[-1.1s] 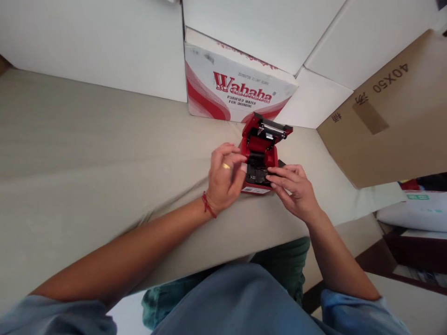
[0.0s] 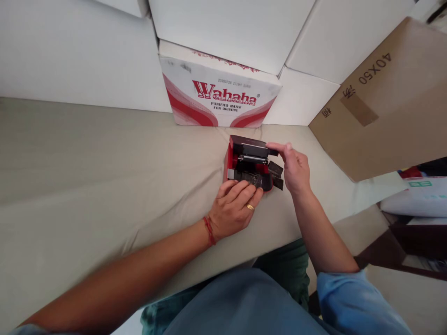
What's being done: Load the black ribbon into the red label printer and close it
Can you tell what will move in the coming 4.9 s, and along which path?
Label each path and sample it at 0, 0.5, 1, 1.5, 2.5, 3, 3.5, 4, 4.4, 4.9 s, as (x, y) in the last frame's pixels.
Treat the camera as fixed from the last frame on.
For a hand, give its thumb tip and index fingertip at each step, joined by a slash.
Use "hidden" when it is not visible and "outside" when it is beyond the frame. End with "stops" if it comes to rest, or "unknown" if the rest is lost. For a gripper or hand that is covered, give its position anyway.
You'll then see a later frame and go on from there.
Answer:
black ribbon roll: (247, 169) (250, 180) (251, 168) (245, 178) (244, 165) (244, 163) (245, 161) (289, 181) (279, 187) (279, 187)
black ribbon roll: (275, 171) (275, 171) (275, 171) (275, 171) (275, 171) (275, 171) (275, 171) (275, 171) (276, 170) (250, 165)
left hand: (251, 199)/(263, 192) (256, 201)/(266, 193) (232, 169)/(241, 167) (231, 171)/(233, 144) (227, 169)/(225, 147) (227, 168)/(224, 156) stops
right hand: (286, 143)/(267, 146) (265, 177)/(255, 170) (268, 172)/(257, 161) (262, 187)/(249, 184) (258, 161)/(256, 171) (250, 166)/(244, 160) (257, 167)/(257, 161) (293, 178)/(294, 176) (274, 174)/(275, 169) (263, 169)/(259, 162)

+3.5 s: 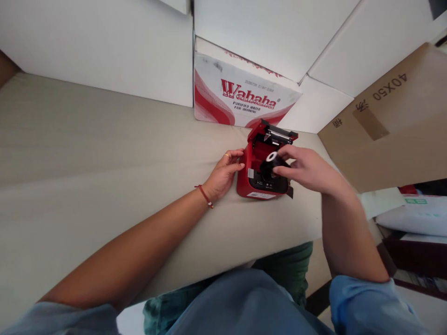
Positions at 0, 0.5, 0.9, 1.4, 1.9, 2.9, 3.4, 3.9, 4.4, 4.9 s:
black ribbon roll: (275, 162) (306, 185) (301, 190) stops
black ribbon roll: (290, 191) (290, 191) (291, 173) (277, 165) (263, 164) (265, 165) (265, 166) (266, 177) stops
left hand: (246, 166)/(242, 155) (245, 167)/(242, 155) (246, 167)/(242, 156) (246, 167)/(243, 156) (246, 167)/(242, 155) (270, 198)/(279, 197) (266, 193)/(277, 190) (264, 195)/(280, 191) (257, 182)/(263, 171) (246, 167)/(243, 149)
right hand: (276, 169)/(276, 163) (305, 183)/(304, 181) (286, 177)/(286, 173) (284, 171)/(277, 164) (269, 161)/(261, 148) (294, 179)/(286, 165) (319, 138)/(289, 142) (283, 174)/(273, 167) (279, 188)/(271, 182) (310, 160)/(297, 154)

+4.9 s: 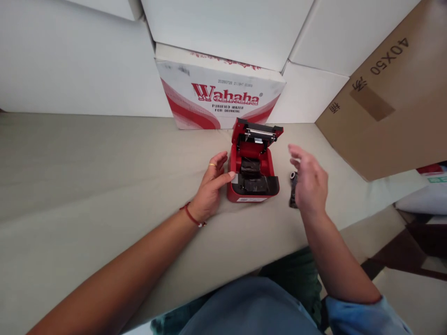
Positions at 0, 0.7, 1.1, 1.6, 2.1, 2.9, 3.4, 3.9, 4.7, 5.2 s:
red label printer: (253, 170) (252, 169) (253, 168) (252, 171) (253, 170) (252, 173) (251, 170) (253, 173) (238, 175) (237, 173)
black ribbon roll: (294, 184) (294, 184) (294, 184) (294, 184) (294, 184) (294, 184) (294, 184) (294, 184) (294, 184) (304, 184)
black ribbon roll: (250, 167) (250, 167) (250, 167) (253, 185) (253, 184) (251, 167) (284, 169) (277, 186) stops
left hand: (232, 173)/(229, 154) (233, 175)/(226, 151) (235, 176)/(238, 165) (233, 179)/(236, 163) (237, 177)/(235, 160) (229, 170)/(226, 160) (232, 172)/(226, 160) (234, 181)/(233, 155) (203, 176)/(215, 163) (243, 209)/(221, 169)
right hand: (299, 158)/(285, 152) (292, 160)/(270, 160) (279, 175)/(263, 173) (274, 193)/(260, 182) (268, 202)/(259, 190) (259, 165)/(252, 162) (290, 171)/(289, 169) (281, 159)/(273, 159) (279, 159)/(269, 154) (305, 185)/(299, 179)

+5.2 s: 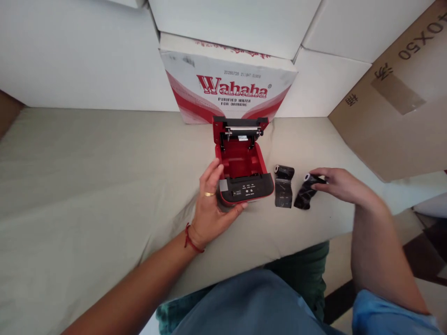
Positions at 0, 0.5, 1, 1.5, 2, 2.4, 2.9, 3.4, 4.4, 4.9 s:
black ribbon roll: (313, 182) (282, 175) (237, 163) (238, 168) (239, 168) (243, 175) (248, 187) (249, 179) (245, 186) (245, 187)
left hand: (248, 206)/(225, 165) (247, 203)/(221, 160) (242, 207)/(255, 194) (244, 203)/(254, 191) (244, 202)/(257, 194) (245, 201)/(259, 194) (242, 203)/(260, 195) (243, 203)/(252, 188) (226, 198)/(232, 188) (213, 183)/(226, 187)
right hand: (314, 183)/(308, 177) (273, 172)/(263, 162) (245, 163)/(234, 159) (250, 150)/(242, 152) (282, 105)/(261, 115) (287, 123)/(260, 128) (273, 168)/(253, 169) (259, 169)/(250, 172) (265, 189)/(251, 190) (262, 192)/(252, 190)

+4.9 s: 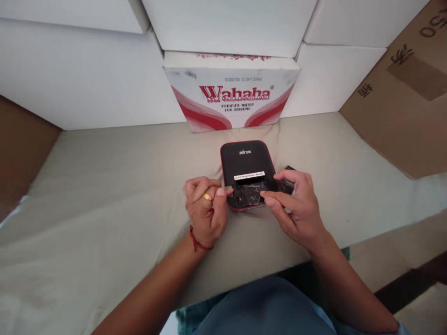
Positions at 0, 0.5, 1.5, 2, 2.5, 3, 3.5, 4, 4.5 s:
black ribbon roll: (250, 193) (247, 192) (237, 175) (236, 178) (282, 164) (264, 172) stops
black ribbon roll: (287, 179) (287, 179) (287, 179) (287, 179) (287, 179) (285, 180) (337, 201) (238, 170) (236, 177)
left hand: (218, 190)/(231, 192) (222, 197)/(232, 191) (210, 172)/(207, 194) (213, 175)/(218, 174) (209, 182)/(215, 189) (215, 188)/(220, 185) (217, 190)/(222, 187) (247, 217)/(257, 202) (247, 213)/(261, 202)
right hand: (267, 197)/(257, 195) (265, 196)/(258, 200) (256, 165)/(250, 166) (253, 170)/(248, 167) (297, 152)/(295, 154) (289, 175)/(286, 168) (330, 185)/(323, 174) (252, 165)/(240, 158) (267, 142)/(261, 145)

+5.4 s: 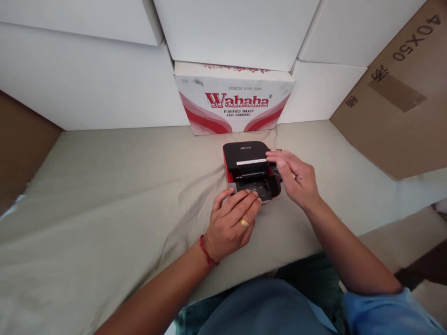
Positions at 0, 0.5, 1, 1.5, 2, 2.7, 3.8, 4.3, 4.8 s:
black ribbon roll: (277, 171) (277, 171) (277, 171) (277, 171) (277, 171) (277, 171) (277, 171) (275, 156) (321, 179)
black ribbon roll: (251, 183) (254, 177) (254, 177) (258, 187) (254, 172) (246, 175) (309, 182) (301, 185) (301, 185)
left hand: (250, 211)/(262, 203) (222, 193)/(229, 167) (229, 195)/(229, 170) (224, 200)/(235, 187) (227, 191)/(236, 193) (235, 201)/(242, 193) (233, 196)/(237, 190) stops
right hand: (277, 162)/(263, 162) (273, 177)/(259, 173) (269, 182)/(259, 163) (276, 202)/(259, 194) (273, 201)/(257, 195) (253, 165)/(249, 167) (313, 182)/(308, 182) (276, 156)/(270, 149) (281, 171)/(273, 157)

